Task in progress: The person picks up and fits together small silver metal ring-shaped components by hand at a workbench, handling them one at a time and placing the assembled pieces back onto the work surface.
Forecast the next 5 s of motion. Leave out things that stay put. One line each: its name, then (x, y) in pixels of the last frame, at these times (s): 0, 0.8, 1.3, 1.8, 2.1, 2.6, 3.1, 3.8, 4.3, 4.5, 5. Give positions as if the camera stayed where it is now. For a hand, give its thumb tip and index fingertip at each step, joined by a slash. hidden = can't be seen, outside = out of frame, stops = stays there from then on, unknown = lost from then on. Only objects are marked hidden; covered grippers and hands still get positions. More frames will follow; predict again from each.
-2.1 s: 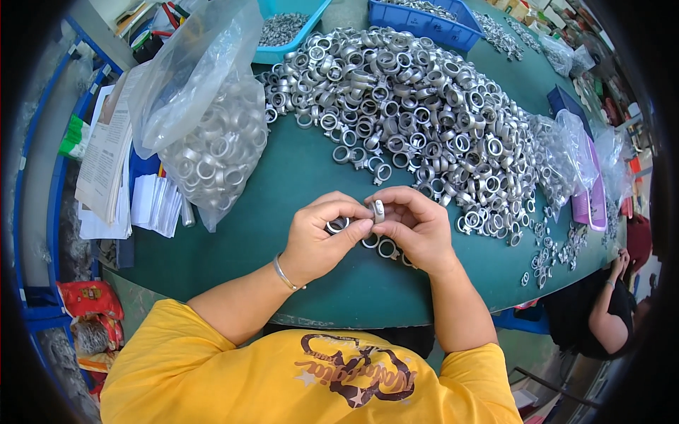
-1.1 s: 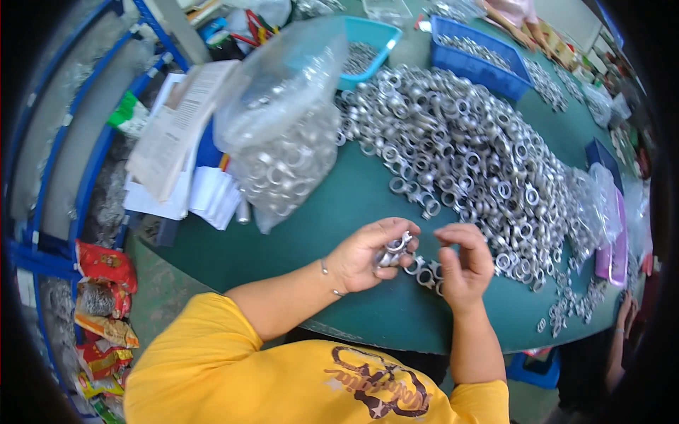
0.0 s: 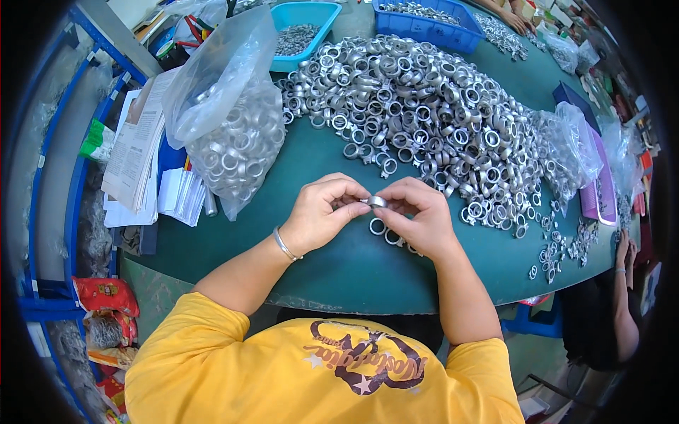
silver metal ring: (377, 201) (379, 209) (386, 199) (344, 208) (343, 207) hidden hidden (345, 221) hidden hidden hidden
silver metal ring: (378, 226) (378, 226) (378, 226) (382, 224) (376, 228) (380, 208) (383, 210) (352, 212) hidden hidden hidden
silver metal ring: hidden hidden (407, 226) (407, 226) (407, 226) (407, 226) (407, 226) (407, 226) (395, 207) (385, 213) (379, 208)
left hand: (364, 209)/(365, 195) (371, 218)/(371, 213) (363, 194)/(372, 201) (372, 209)/(367, 206) (369, 210)/(364, 207) (369, 208)/(369, 209) (375, 223)/(375, 217) (355, 192)/(363, 202) (377, 219)/(377, 218) (379, 219)/(381, 220) (376, 221)/(374, 216)
right hand: (380, 209)/(381, 196) (388, 201)/(380, 192) (387, 213)/(390, 187) (391, 220)/(395, 216) (389, 216)/(387, 210) (384, 205)/(384, 195) (400, 188)/(386, 188) (407, 210)/(408, 201) (404, 206)/(402, 204) (390, 210)/(384, 207) (398, 196)/(387, 189)

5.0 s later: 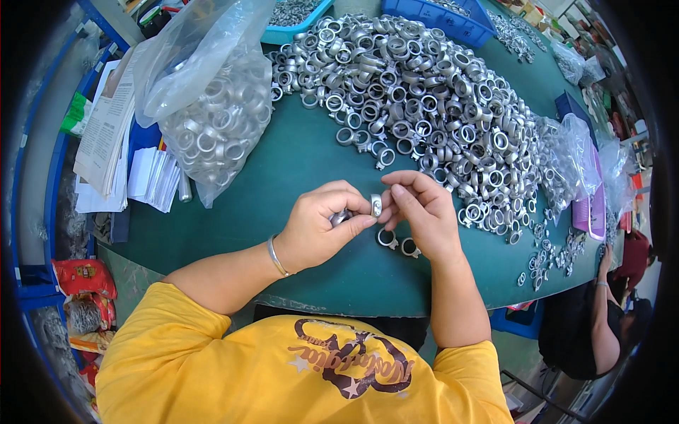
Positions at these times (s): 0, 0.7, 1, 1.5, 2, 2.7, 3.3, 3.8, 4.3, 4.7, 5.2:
silver metal ring: (376, 206) (344, 213) hidden hidden hidden hidden hidden hidden hidden hidden hidden
silver metal ring: (386, 157) (386, 157) (387, 163) (373, 191) (371, 191) (360, 205) hidden hidden hidden hidden hidden
silver metal ring: (386, 236) (386, 236) (386, 236) (386, 236) (386, 236) (386, 236) (380, 208) (380, 205) (378, 209) (380, 205) (348, 212)
left hand: (370, 218)/(368, 212) (352, 180)/(363, 196) (357, 184)/(360, 187) (364, 190)/(364, 190) (366, 204)/(367, 198) (356, 178)/(374, 198) (200, 33)/(198, 29) (371, 215)/(370, 207) (369, 222)/(369, 214) (368, 216)/(366, 208) (353, 178)/(370, 195)
right hand: (394, 191)/(384, 183) (406, 185)/(407, 177) (390, 173)/(391, 165) (374, 201)/(391, 191) (397, 182)/(389, 176) (386, 214)/(385, 203) (384, 209)/(384, 201) (389, 205)/(399, 195) (392, 187)/(372, 187) (392, 192)/(372, 190) (403, 220)/(408, 209)

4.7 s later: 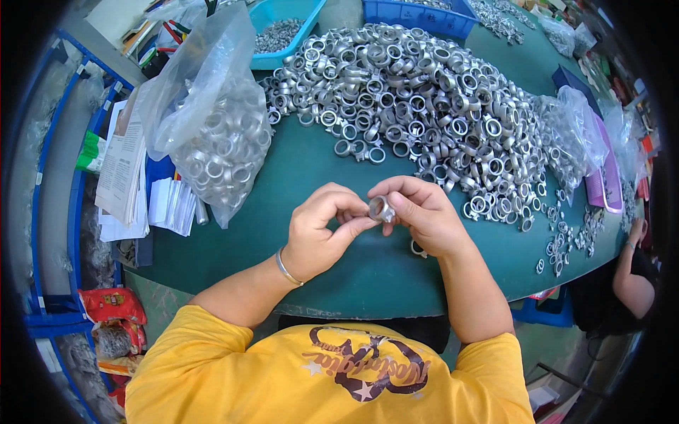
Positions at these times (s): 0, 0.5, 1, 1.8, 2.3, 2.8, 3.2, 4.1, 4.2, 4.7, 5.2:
silver metal ring: (380, 209) (351, 219) (349, 221) (338, 227) (336, 223) hidden hidden hidden hidden hidden hidden
silver metal ring: (418, 248) (418, 248) (385, 226) (384, 208) (378, 209) (371, 213) hidden hidden hidden hidden hidden
silver metal ring: (377, 155) (377, 155) (377, 155) (377, 155) (377, 155) (377, 155) (384, 158) (373, 193) (374, 196) (355, 204) hidden
silver metal ring: (360, 148) (360, 148) (360, 148) (360, 148) (360, 148) (360, 148) (360, 148) (360, 148) (360, 148) (360, 148) (382, 184)
left hand: (369, 221)/(365, 213) (352, 186)/(370, 201) (381, 228)/(376, 223) (374, 225)/(371, 215) (372, 223)/(363, 211) (355, 193)/(376, 196) (356, 185)/(360, 190) (369, 208)/(366, 201) (371, 210)/(367, 202) (348, 180)/(364, 186) (358, 188)/(356, 186)
right hand: (388, 195)/(371, 196) (406, 220)/(409, 210) (394, 235)/(392, 219) (381, 226)/(378, 195) (382, 219)/(378, 195) (376, 230)/(382, 216) (395, 166)/(388, 157) (394, 175)/(383, 174) (387, 186)/(376, 179) (393, 184)/(385, 179) (389, 194)/(392, 179)

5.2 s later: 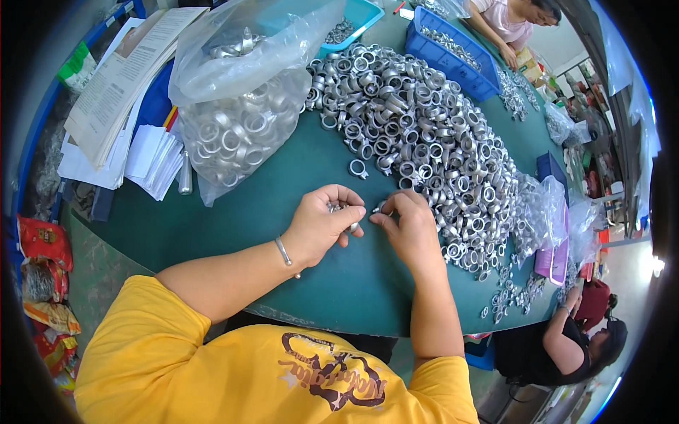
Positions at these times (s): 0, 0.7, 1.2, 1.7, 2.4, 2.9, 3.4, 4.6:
silver metal ring: (379, 209) (379, 215) (384, 226) (406, 246) (399, 246) (348, 230) hidden hidden
silver metal ring: (358, 167) (358, 167) (358, 167) (358, 167) (358, 167) (358, 167) (358, 185) (393, 250)
left hand: (362, 208)/(358, 204) (367, 217)/(368, 217) (372, 237)/(373, 230) (377, 248)/(377, 246) (372, 242)/(371, 251) (350, 192)/(361, 221) (253, 53)/(245, 50) (373, 259)/(376, 252)
right hand: (379, 219)/(388, 206) (376, 230)/(383, 209) (401, 210)/(379, 210) (406, 257)/(417, 229) (390, 262)/(407, 238) (392, 218)/(393, 210) (348, 195)/(359, 188) (392, 244)/(380, 233)

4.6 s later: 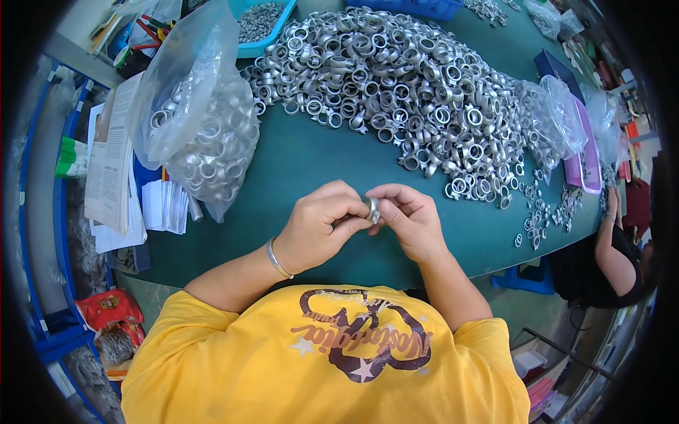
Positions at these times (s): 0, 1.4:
left hand: (367, 222)/(366, 214) (360, 196)/(378, 195)
right hand: (382, 201)/(369, 194) (385, 209)/(382, 203)

